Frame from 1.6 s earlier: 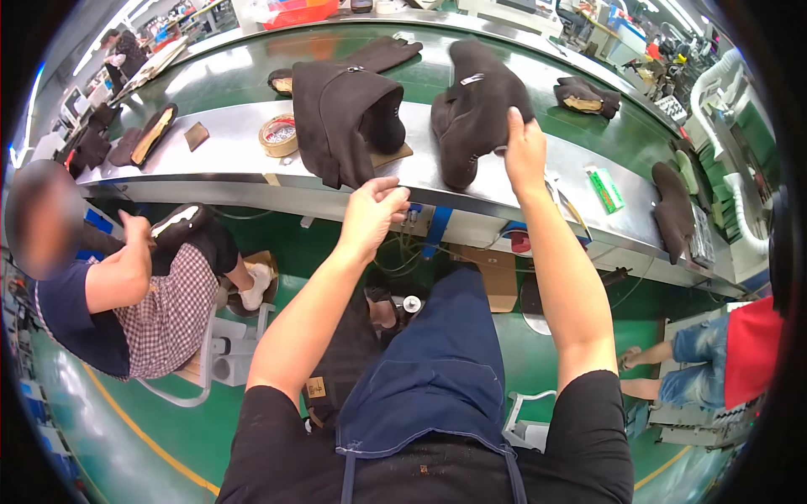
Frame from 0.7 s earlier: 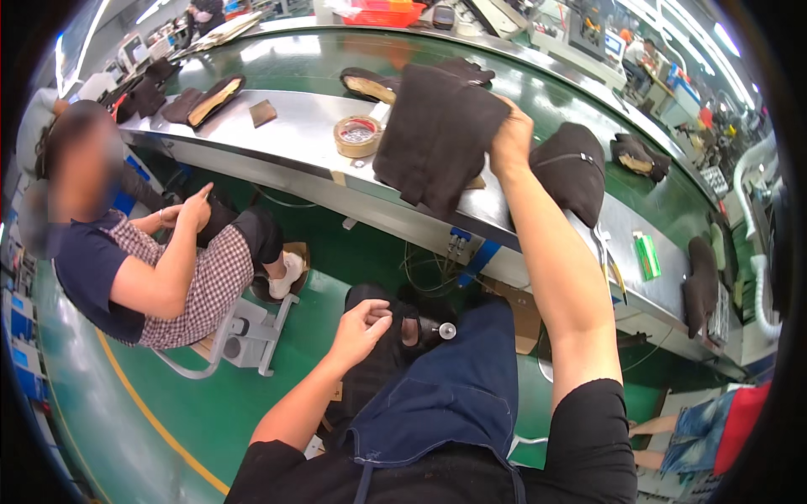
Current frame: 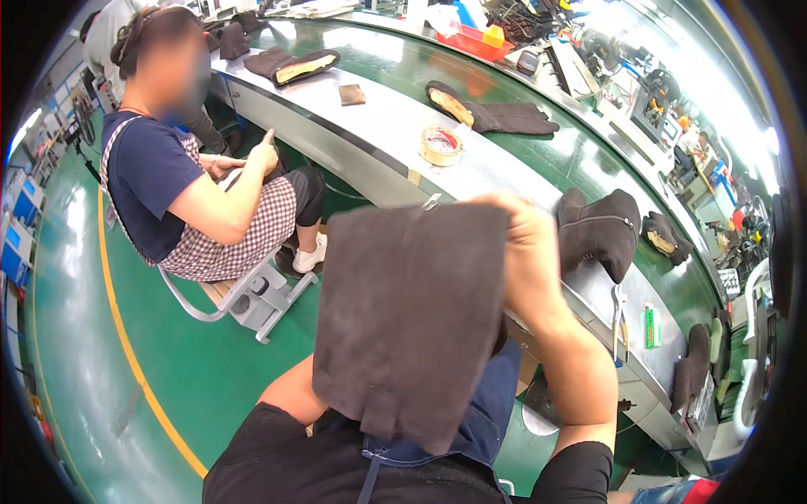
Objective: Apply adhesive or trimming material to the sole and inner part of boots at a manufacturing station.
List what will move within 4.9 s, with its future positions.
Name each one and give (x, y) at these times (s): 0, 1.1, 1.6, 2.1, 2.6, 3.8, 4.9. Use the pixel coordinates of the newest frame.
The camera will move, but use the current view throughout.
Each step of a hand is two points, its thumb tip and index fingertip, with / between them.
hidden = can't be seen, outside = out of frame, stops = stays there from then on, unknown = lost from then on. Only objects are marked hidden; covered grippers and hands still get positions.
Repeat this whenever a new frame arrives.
tall dark suede boot with pale insole: (410, 315) (412, 324) (432, 325) (440, 328) (430, 332) (449, 341) (443, 339)
left hand: (411, 266)/(401, 230) (403, 315)/(431, 325) (419, 320)/(443, 332) (441, 324)/(455, 333) (434, 343)/(437, 348) (453, 353)/(464, 346) (459, 352)/(458, 338)
right hand: (469, 223)/(461, 213) (432, 356)/(443, 323) (460, 389)/(459, 352) (487, 329)/(475, 312) (470, 350)/(445, 354) (467, 386)/(469, 351) (441, 376)/(461, 344)

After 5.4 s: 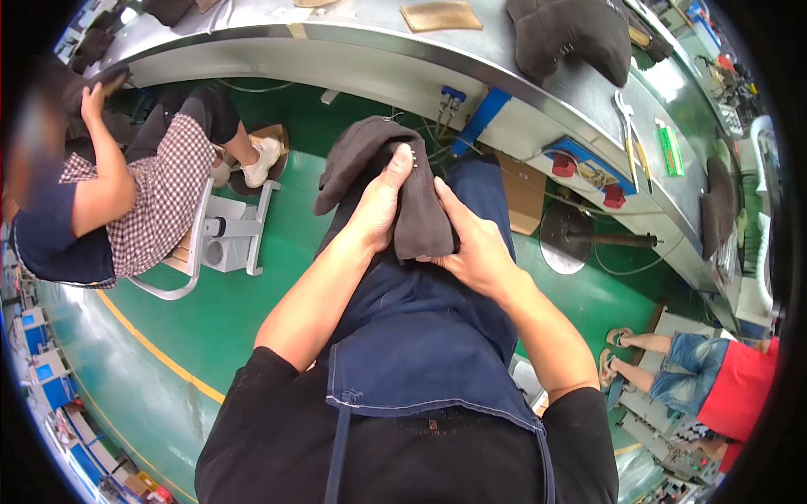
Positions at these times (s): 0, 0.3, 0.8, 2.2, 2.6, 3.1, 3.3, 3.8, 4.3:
tall dark suede boot with pale insole: (406, 186) (388, 179) (395, 186) (386, 193) (388, 190) (392, 182) (407, 191) (416, 198) (419, 195)
small metal tack: hidden hidden hidden hidden hidden hidden (434, 191) (445, 208) (439, 206)
left hand: (398, 149)/(428, 166) (371, 158)/(413, 165) (375, 181)/(425, 192) (374, 186)/(420, 194) (375, 184)/(424, 194) (386, 182)/(428, 192) (393, 180)/(436, 194) (402, 194)/(441, 213) (409, 192)/(444, 208)
right hand: (419, 262)/(438, 180) (404, 238)/(418, 179) (342, 43)/(344, 24) outside outside (415, 91)/(415, 99) (438, 180)/(443, 183) (446, 206)/(451, 212) (441, 208)/(456, 202)

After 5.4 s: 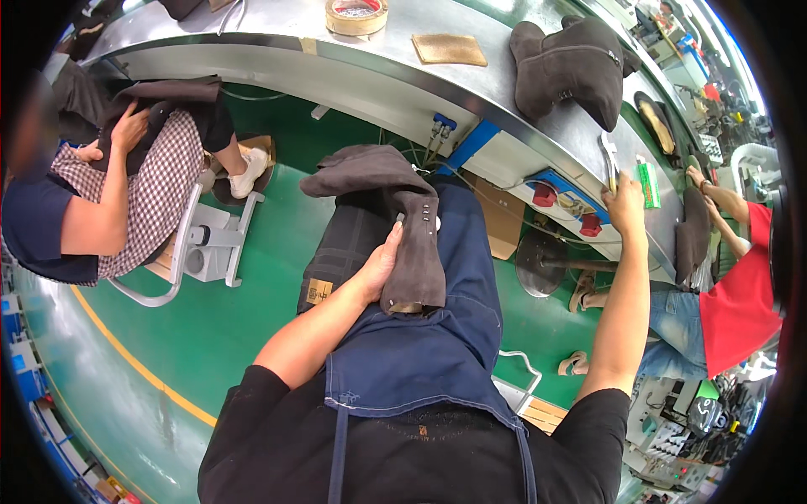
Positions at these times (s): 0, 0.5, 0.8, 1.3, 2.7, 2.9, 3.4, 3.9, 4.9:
tall dark suede boot with pale insole: (406, 222) (406, 223) (401, 224) (398, 210) (398, 235) (395, 237) (398, 236) (405, 246) (403, 249)
metal lasting pliers with yellow handles: (612, 170) (514, 188) (475, 180) (421, 233) (438, 256) (441, 251) (434, 246) (434, 249) (441, 228)
left hand: (393, 220)/(430, 236) (392, 222)/(429, 237) (390, 223)/(425, 237) (384, 222)/(420, 234) (406, 172)/(425, 204) (405, 172)/(423, 203) (407, 175)/(425, 207) (426, 215)/(433, 201) (416, 235)/(434, 202)
right hand: (610, 195)/(619, 173) (516, 240)/(511, 185) (508, 230)/(495, 176) (465, 256)/(436, 217) (441, 278)/(430, 262) (435, 267)/(433, 258) (427, 267)/(431, 258) (429, 275)/(437, 273) (444, 258)/(451, 220)

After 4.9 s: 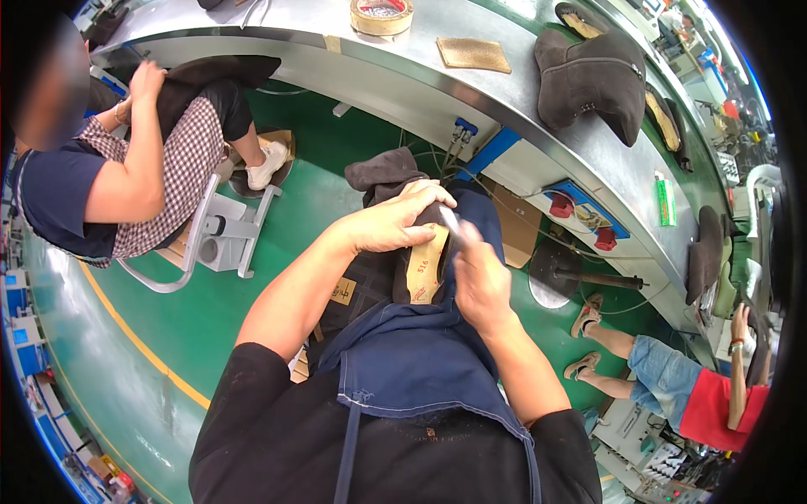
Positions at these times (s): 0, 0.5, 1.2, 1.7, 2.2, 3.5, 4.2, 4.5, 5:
tall dark suede boot with pale insole: (419, 249) (419, 244) (422, 233) (570, 179) (586, 273) (583, 260) (597, 252) (568, 257) (518, 256)
left hand: (432, 237)/(452, 204) (423, 243)/(448, 203) (443, 249)/(451, 210) (364, 115)/(344, 103) (441, 214)/(449, 212) (434, 223)/(453, 227) (437, 216)/(451, 218) (429, 221)/(441, 227) (407, 223)/(401, 230)
right hand: (459, 261)/(468, 223) (446, 260)/(455, 224) (410, 282)/(422, 228) (587, 291)/(569, 234) (605, 405)/(595, 355) (627, 369)/(603, 330) (652, 366)/(626, 335) (630, 331)/(612, 296) (566, 300)/(561, 270)

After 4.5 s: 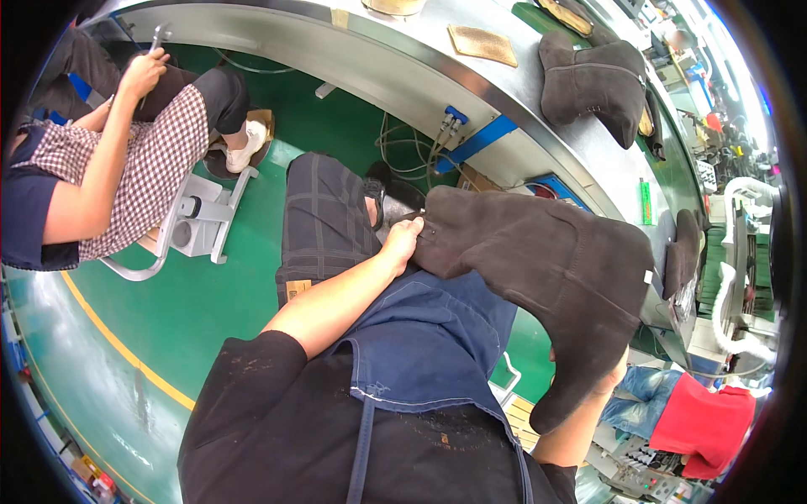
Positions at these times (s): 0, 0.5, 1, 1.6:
tall dark suede boot with pale insole: (561, 271) (512, 261) (444, 266) (438, 266)
metal lasting pliers with yellow handles: hidden hidden (458, 325) (492, 275)
left hand: (422, 217)/(433, 223) (397, 215)/(390, 221) (450, 263)/(434, 239) (434, 269)/(419, 248)
right hand: (612, 347)/(599, 313) (560, 316)/(556, 286) (458, 274)/(459, 258) (484, 291)/(483, 275)

